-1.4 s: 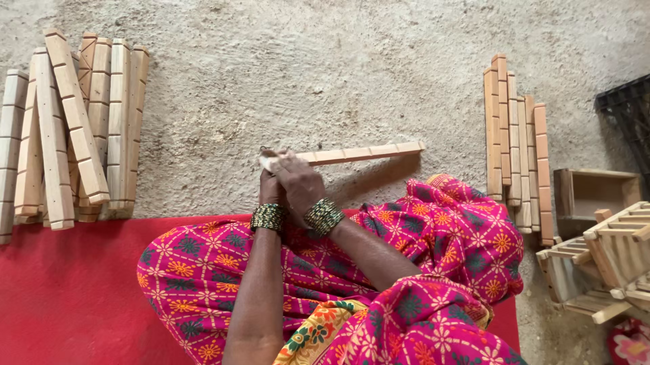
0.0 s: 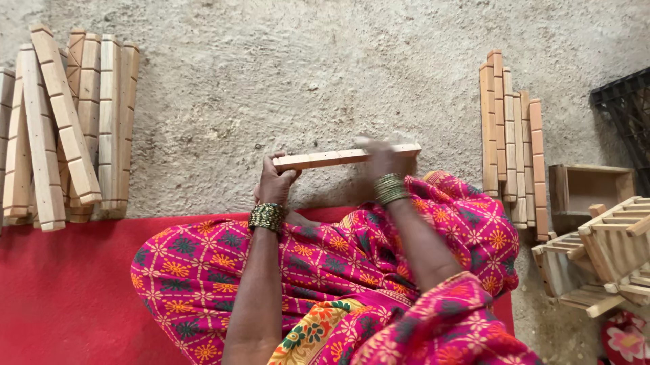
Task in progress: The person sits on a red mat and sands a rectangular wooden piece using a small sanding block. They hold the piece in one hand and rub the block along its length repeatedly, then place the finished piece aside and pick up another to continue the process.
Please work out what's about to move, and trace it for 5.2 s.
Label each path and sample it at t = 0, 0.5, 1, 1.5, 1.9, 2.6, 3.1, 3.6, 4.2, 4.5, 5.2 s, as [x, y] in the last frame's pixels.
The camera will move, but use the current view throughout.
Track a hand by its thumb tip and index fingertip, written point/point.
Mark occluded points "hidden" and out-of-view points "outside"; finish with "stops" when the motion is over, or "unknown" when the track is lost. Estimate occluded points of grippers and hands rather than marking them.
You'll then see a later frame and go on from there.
small reddish sanding pad: [368, 144] [323, 153] [339, 150] [386, 140] [314, 157] [366, 145] [394, 144] [403, 140] [274, 158] [395, 146] [297, 156]
right hand: [374, 139]/[368, 142] [335, 154]/[323, 154] [344, 156]/[339, 153] [391, 137]/[382, 142] [327, 165]/[315, 160] [367, 147]/[361, 152] [397, 143]/[393, 147] [406, 141]/[407, 149] [285, 170]/[278, 164] [398, 147]/[401, 146] [308, 165]/[299, 161]

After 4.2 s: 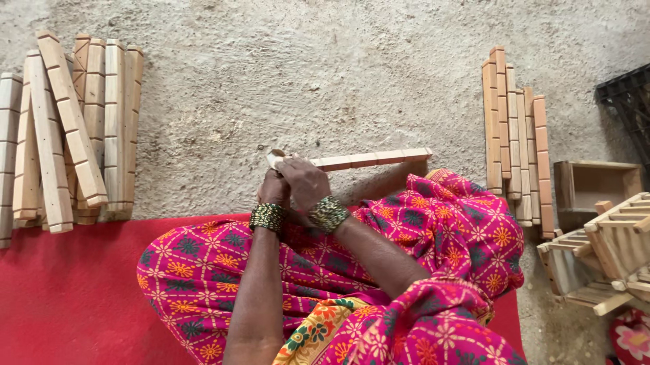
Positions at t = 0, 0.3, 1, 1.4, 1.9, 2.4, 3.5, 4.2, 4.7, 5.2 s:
small reddish sanding pad: [276, 158] [397, 145] [300, 156] [421, 147] [398, 145] [290, 153] [306, 152] [416, 136] [305, 153] [382, 134]
right hand: [288, 170]/[281, 165] [401, 145]/[403, 145] [311, 165]/[302, 161] [419, 143]/[419, 148] [397, 143]/[400, 145] [298, 161]/[291, 159] [319, 157]/[307, 156] [418, 140]/[411, 132] [316, 158]/[307, 158] [384, 136]/[377, 130]

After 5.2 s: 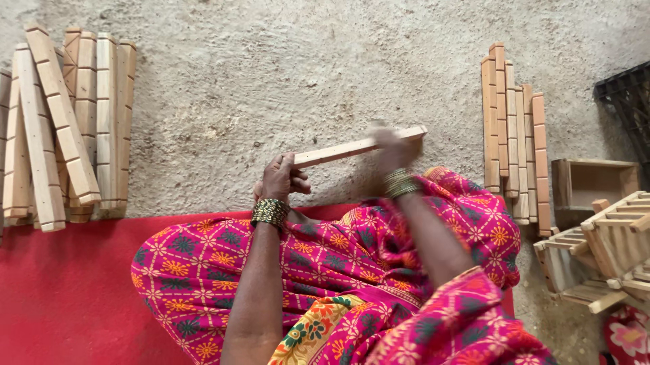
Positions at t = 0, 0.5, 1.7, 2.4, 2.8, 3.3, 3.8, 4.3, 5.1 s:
small reddish sanding pad: [380, 131] [389, 129] [355, 131] [368, 124] [359, 123] [379, 127] [362, 128] [326, 142] [347, 138]
left hand: [288, 154]/[297, 159] [278, 151]/[292, 151] [276, 154]/[294, 162] [278, 155]/[296, 164] [276, 156]/[293, 164] [284, 157]/[293, 155] [280, 156]/[290, 153] [285, 157]/[297, 158] [295, 168]/[294, 155]
right hand: [382, 132]/[375, 126] [390, 130]/[385, 129] [360, 135]/[349, 135] [369, 133]/[362, 135] [362, 128]/[357, 123] [380, 127]/[380, 127] [358, 131]/[355, 131] [328, 150]/[324, 143] [351, 143]/[343, 129]

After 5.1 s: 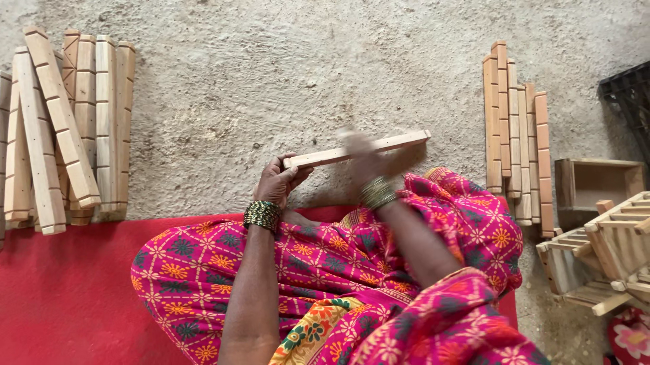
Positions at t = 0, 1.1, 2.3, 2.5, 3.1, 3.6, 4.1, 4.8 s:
pale grooved wooden stick: [356, 150] [357, 153] [363, 156] [365, 157] [368, 157] [351, 140] stops
small reddish sanding pad: [348, 138] [294, 155] [418, 134] [418, 138] [337, 150] [419, 117] [415, 98] [384, 109]
left hand: [296, 168]/[294, 155] [294, 169]/[294, 154] [312, 171]/[307, 158] [309, 168]/[303, 156] [310, 173]/[296, 149] [302, 163]/[293, 153] [300, 170]/[293, 158] [300, 173]/[294, 160]
right hand: [351, 143]/[344, 129] [311, 169]/[297, 161] [423, 128]/[421, 137] [417, 137]/[413, 137] [347, 153]/[335, 153] [425, 119]/[415, 109] [423, 100]/[411, 91] [380, 109]/[380, 112]

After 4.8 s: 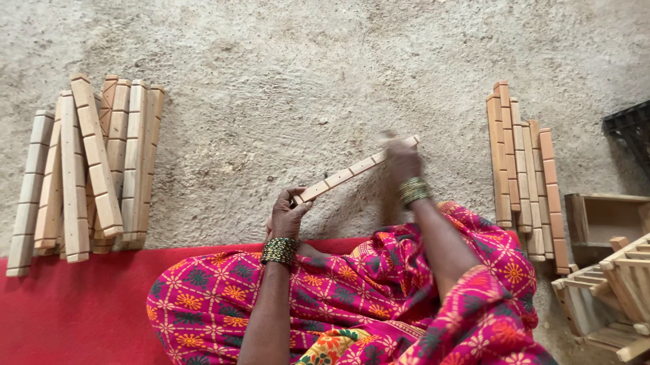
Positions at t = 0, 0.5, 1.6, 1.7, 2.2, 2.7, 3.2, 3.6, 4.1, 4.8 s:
pale grooved wooden stick: [357, 168] [359, 171] [360, 175] [360, 175] [357, 177] [362, 181] [359, 184] [373, 188] [379, 187] [194, 130]
small reddish sanding pad: [392, 142] [405, 144] [343, 162] [301, 187] [413, 147] [334, 183] [421, 160] [345, 192] [343, 192] [402, 165]
left hand: [310, 203]/[305, 190] [301, 208]/[299, 196] [299, 197]/[305, 190] [299, 196]/[306, 194] [301, 201]/[300, 189] [298, 202]/[298, 192] [304, 201]/[301, 190] [318, 212]/[311, 196] [329, 207]/[319, 183] [194, 191]/[191, 190]
right hand: [388, 142]/[388, 144] [403, 143]/[399, 144] [348, 163]/[342, 164] [315, 193]/[309, 190] [420, 148]/[412, 139] [338, 187]/[327, 188] [420, 159]/[413, 155] [353, 196]/[342, 197] [348, 199]/[337, 194] [410, 170]/[409, 156]

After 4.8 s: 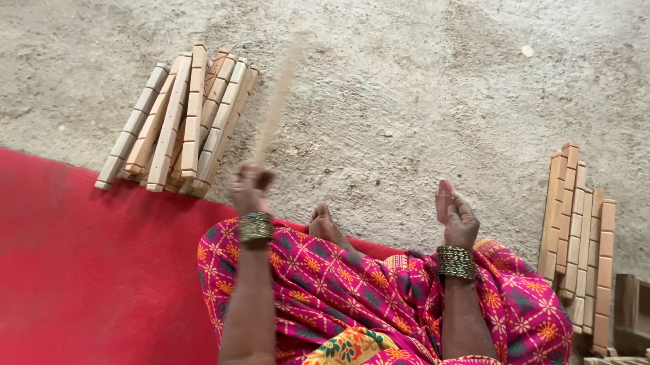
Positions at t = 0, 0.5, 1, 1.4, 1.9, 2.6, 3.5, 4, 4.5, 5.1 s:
pale grooved wooden stick: [274, 112] [194, 115] [188, 119] stops
small reddish sanding pad: [445, 201] [442, 206] [425, 207] [520, 205] [508, 268] [510, 218] [458, 193] [446, 198] [355, 188] [329, 184]
tan grooved wooden stick: [550, 219] [550, 219] [550, 219] [550, 219] [550, 219] [538, 187] [390, 209] [391, 200] stops
left hand: [250, 167]/[247, 165] [178, 166]/[153, 171] [174, 173]/[155, 160] [308, 206]/[306, 192] [347, 235]/[351, 228] [351, 228]/[352, 222] [340, 195]/[340, 198] [328, 174]/[333, 173] [325, 176]/[327, 175] [326, 178]/[325, 174]
right hand: [451, 208]/[454, 194] [450, 211]/[451, 197] [432, 211]/[435, 199] [528, 220]/[536, 208] [499, 278]/[511, 280] [518, 221]/[518, 211] [467, 197]/[468, 193] [442, 205]/[444, 201] [364, 202]/[359, 189] [324, 202]/[328, 186]

